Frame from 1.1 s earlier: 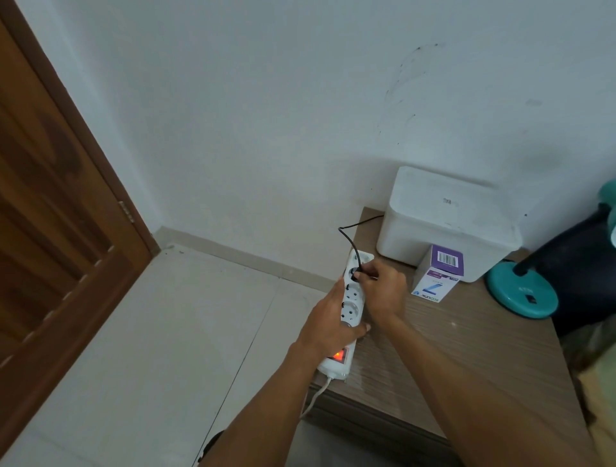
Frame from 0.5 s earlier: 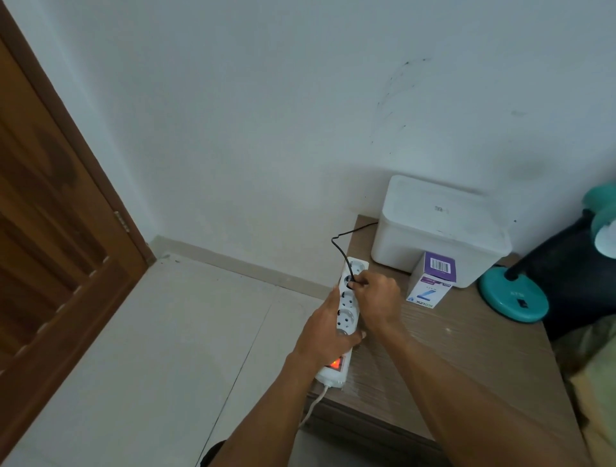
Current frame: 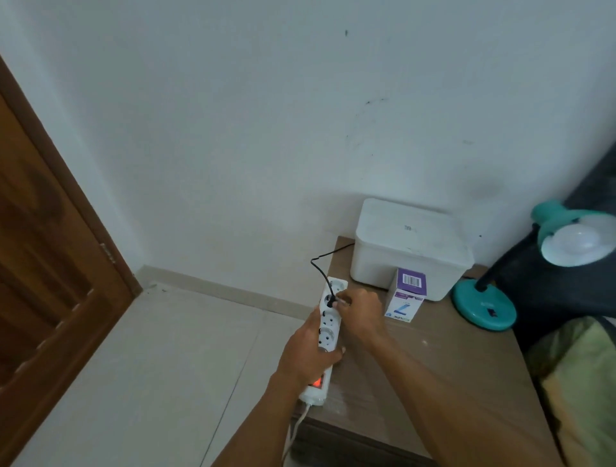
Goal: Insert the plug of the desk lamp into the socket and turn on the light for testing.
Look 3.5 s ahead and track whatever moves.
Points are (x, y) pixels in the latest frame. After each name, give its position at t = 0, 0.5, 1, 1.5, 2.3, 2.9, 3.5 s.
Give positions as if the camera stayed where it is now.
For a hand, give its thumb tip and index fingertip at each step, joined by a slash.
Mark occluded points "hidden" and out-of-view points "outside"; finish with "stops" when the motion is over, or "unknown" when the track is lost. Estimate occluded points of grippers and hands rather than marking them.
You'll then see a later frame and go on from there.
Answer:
left hand: (344, 347)/(324, 316) (375, 354)/(371, 312) (489, 342)/(474, 312) (487, 329)/(470, 305) (481, 326)/(471, 303) (479, 325)/(471, 303) (483, 334)/(474, 306)
right hand: (337, 301)/(337, 297) (406, 347)/(411, 328) (503, 342)/(513, 327) (490, 333)/(493, 317) (488, 329)/(496, 312) (488, 329)/(496, 310) (481, 333)/(494, 312)

